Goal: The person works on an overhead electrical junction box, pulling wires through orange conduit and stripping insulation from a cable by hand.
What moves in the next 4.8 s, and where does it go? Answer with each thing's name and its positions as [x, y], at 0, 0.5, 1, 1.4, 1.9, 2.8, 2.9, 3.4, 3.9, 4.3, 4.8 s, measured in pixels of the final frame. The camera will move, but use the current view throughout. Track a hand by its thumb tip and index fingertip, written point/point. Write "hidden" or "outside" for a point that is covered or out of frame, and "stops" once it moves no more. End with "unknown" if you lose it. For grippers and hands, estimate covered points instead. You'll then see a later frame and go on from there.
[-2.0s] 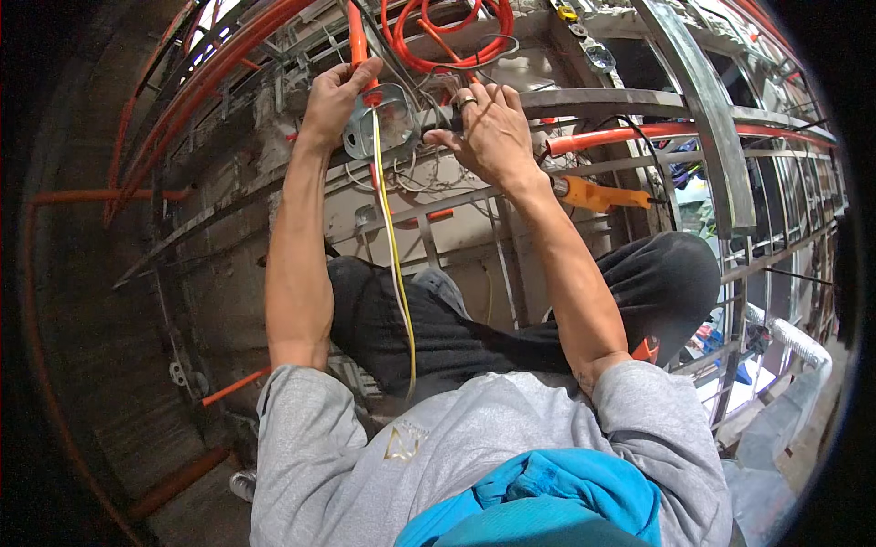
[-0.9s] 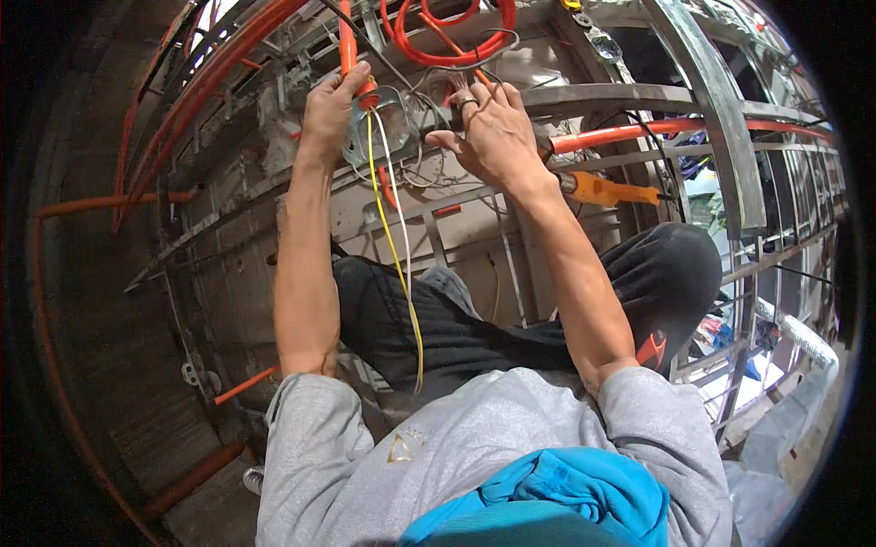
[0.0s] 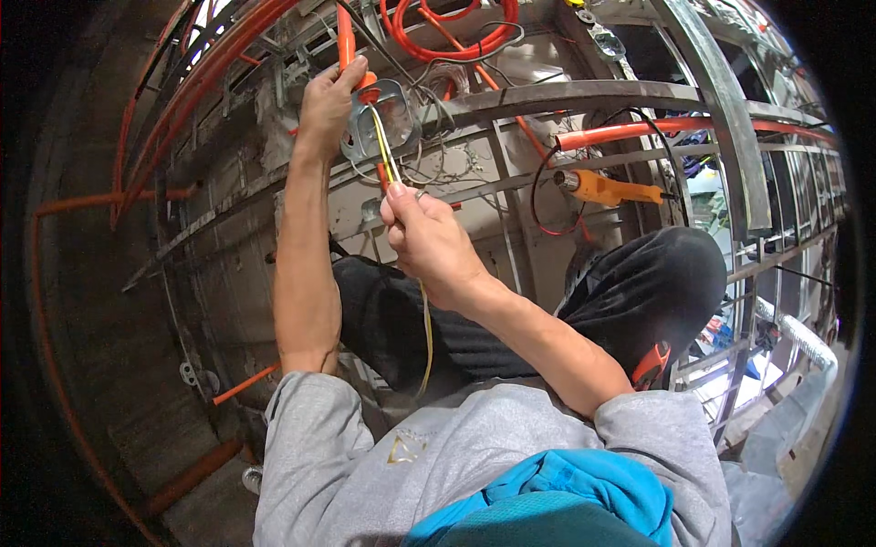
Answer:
metal junction box: [381, 123] [376, 122] [377, 121] [376, 120] [377, 118] [372, 109] [368, 111] [370, 111] [373, 104] [369, 108] [369, 113]
orange conduit pipe: [346, 38] [346, 40] [350, 43] [347, 40] [357, 40] [357, 42] [357, 44] [357, 41] [359, 46] [356, 53] [356, 55]
yellow and white wires: [415, 253] [425, 249] [420, 248] [428, 246] [428, 245] [365, 222] stops
stiff dark grey cable: [376, 44] [376, 44] [376, 44] [376, 44] [376, 44] [362, 21] [353, 13] outside [301, 6] [292, 3] [292, 14]
left hand: [364, 56]/[372, 71] [339, 54]/[363, 65] [350, 55]/[370, 68] [357, 60]/[372, 70] [358, 54]/[378, 67] [363, 55]/[383, 66] [362, 61]/[381, 72] [357, 65]/[380, 74] [352, 55]/[377, 58] [360, 8]/[371, 39] [370, 16]/[373, 43]
right hand: [397, 187]/[387, 226] [409, 179]/[400, 220] [400, 192]/[403, 237] [412, 187]/[413, 225] [406, 201]/[410, 246] [381, 108]/[427, 60] [388, 111]/[424, 66] [394, 102]/[414, 72] [398, 100]/[406, 73] [395, 102]/[405, 76] [394, 96]/[401, 81]

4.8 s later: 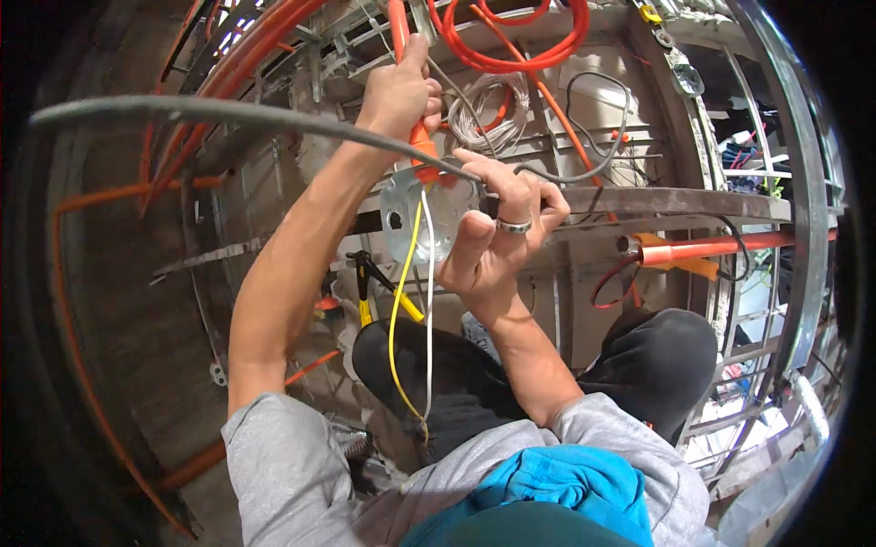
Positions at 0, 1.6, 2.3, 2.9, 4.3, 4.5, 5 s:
metal junction box: [426, 216] [426, 210] [429, 208] [427, 208] [413, 203] [419, 194] [423, 197]
orange conduit pipe: [407, 89] [410, 70] [411, 74] [412, 79] [401, 75] [406, 76] [402, 90]
stiff dark grey cable: [287, 119] [248, 108] [278, 82] [321, 99] [285, 113] [331, 158] [383, 452]
left hand: [426, 35]/[429, 74] [430, 68]/[437, 96] [418, 38]/[425, 67] [430, 44]/[426, 71] [424, 53]/[410, 81] [423, 49]/[428, 77] [351, 169]/[370, 149]
right hand: [462, 207]/[471, 170] [462, 186]/[469, 166] [473, 217]/[472, 161] [485, 202]/[474, 157] [458, 188]/[455, 157] [459, 186]/[458, 157] [545, 178]/[516, 173]

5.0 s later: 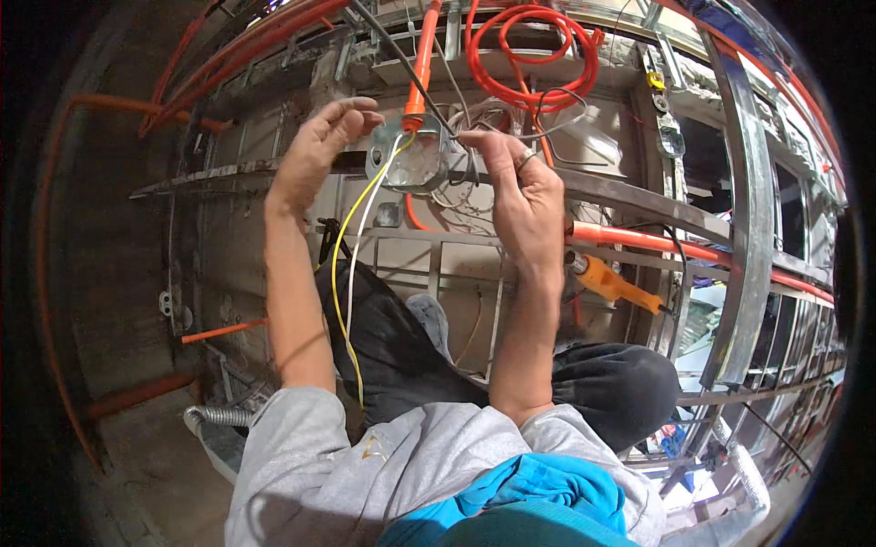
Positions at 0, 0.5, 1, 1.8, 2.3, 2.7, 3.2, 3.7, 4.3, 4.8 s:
metal junction box: [408, 153] [424, 148] [433, 149] [435, 148] [415, 158] [415, 162] [414, 159] stops
stiff dark grey cable: [400, 57] [420, 80] [316, 10] stops
left hand: [363, 111]/[380, 108] [370, 105]/[406, 112] [372, 93]/[411, 113] [425, 125]/[394, 120] [413, 128]/[394, 125] [408, 130]/[381, 130] [404, 130]/[382, 128] [411, 123]/[387, 132] [403, 113]/[377, 121] [384, 133]/[369, 112]
right hand: [502, 140]/[483, 140] [427, 73]/[464, 72] [421, 106]/[459, 114] [451, 104]/[473, 102] [449, 86]/[491, 100] [443, 100]/[485, 107] [430, 104]/[459, 107] [437, 104]/[472, 109] [506, 22]/[499, 46] [523, 111]/[536, 95]

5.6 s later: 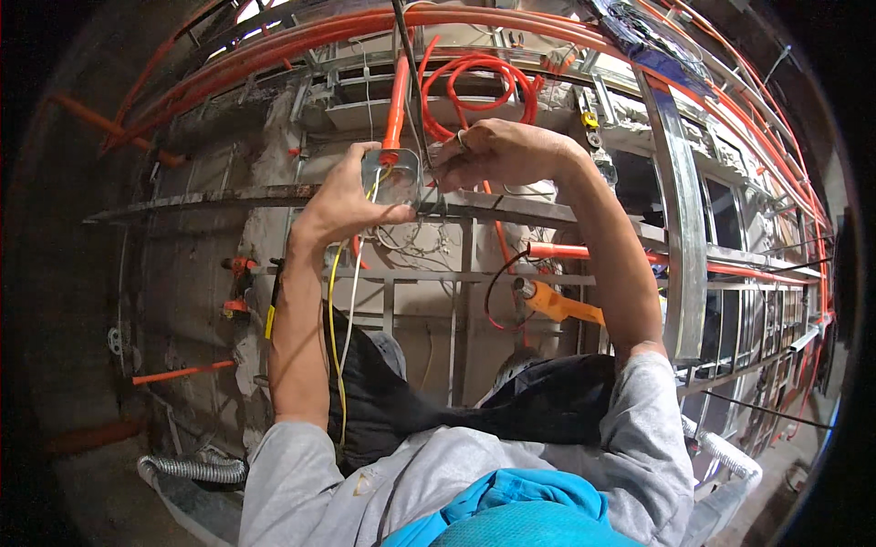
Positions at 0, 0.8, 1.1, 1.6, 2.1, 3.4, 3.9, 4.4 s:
metal junction box: [391, 178] [391, 178] [391, 178] [389, 177] [414, 178] [387, 185] stops
orange conduit pipe: [397, 103] [395, 102] [395, 102] [391, 102] [412, 88] [401, 110] stops
yellow and white wires: [344, 294] [344, 294] [344, 294] [344, 294] [344, 294] [336, 304] [211, 322] [142, 299]
stiff dark grey cable: [409, 62] [415, 87] [417, 89] [421, 127] stops
left hand: [411, 215]/[381, 148] [410, 216]/[380, 149] [411, 215]/[381, 151] [411, 199]/[380, 147] [409, 138]/[405, 166] [360, 234]/[336, 228] [202, 355]/[207, 346] [113, 336]/[118, 335]
right hand: [451, 184]/[442, 176] [443, 180]/[443, 181] [428, 169]/[446, 167] [438, 155]/[448, 159] [412, 51]/[408, 72] [514, 102]/[500, 91] [494, 131]/[483, 113] [475, 193]/[474, 161]

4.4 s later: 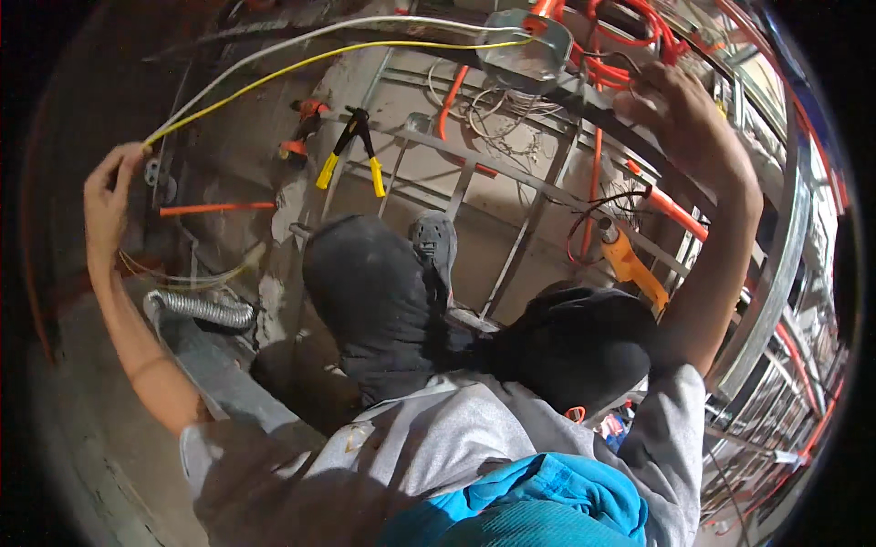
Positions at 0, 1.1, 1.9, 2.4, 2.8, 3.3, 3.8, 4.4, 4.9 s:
yellow and white wires: [192, 109] [221, 190] [295, 205] [347, 49] [503, 48] [508, 63] [481, 53] [425, 37] [441, 40]
left hand: [145, 149]/[152, 149] [173, 238]/[173, 235] [252, 286]/[256, 285] [294, 99]/[289, 89] [440, 29]/[422, 46] [444, 33]/[431, 56] [432, 34]/[412, 48] [406, 32]/[377, 37] [418, 35]/[391, 35]
right hand: [631, 105]/[638, 74] [637, 168]/[666, 131] [645, 174]/[674, 140] [622, 160]/[645, 138] [602, 158]/[644, 129] [590, 147]/[637, 114] [562, 107]/[601, 78] [558, 74]/[576, 59] [567, 57]/[574, 55]

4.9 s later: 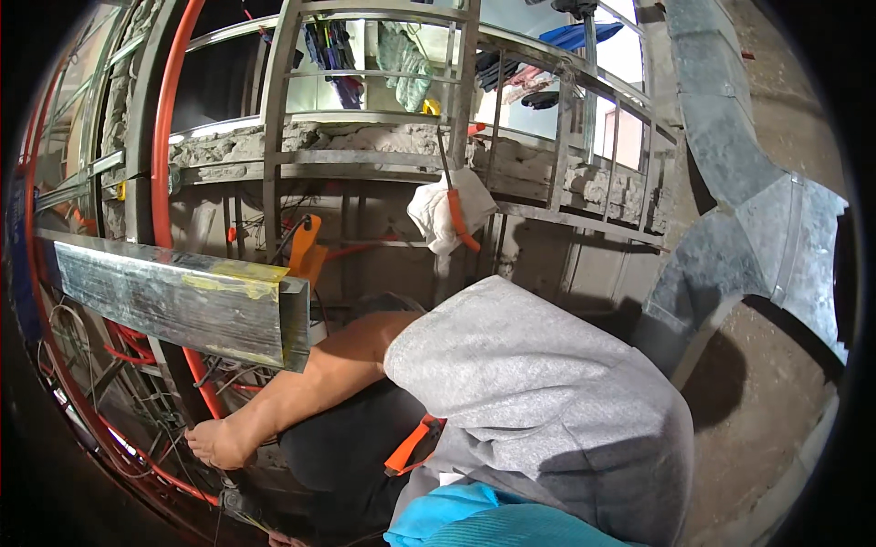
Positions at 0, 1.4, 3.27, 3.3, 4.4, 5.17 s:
yellow and white wires: [266, 529] [271, 531] hidden hidden [304, 538] [304, 538]
small red tool: [476, 129] hidden [473, 138] [471, 138] [473, 133] [561, 100]
left hand: [266, 525]/[271, 524] [256, 514]/[250, 519] [209, 464]/[202, 449] unknown
right hand: [215, 460]/[209, 451] [208, 454]/[200, 448] [478, 136]/[482, 119] [470, 137]/[474, 120] [478, 129]/[482, 123] [548, 91]/[548, 85]

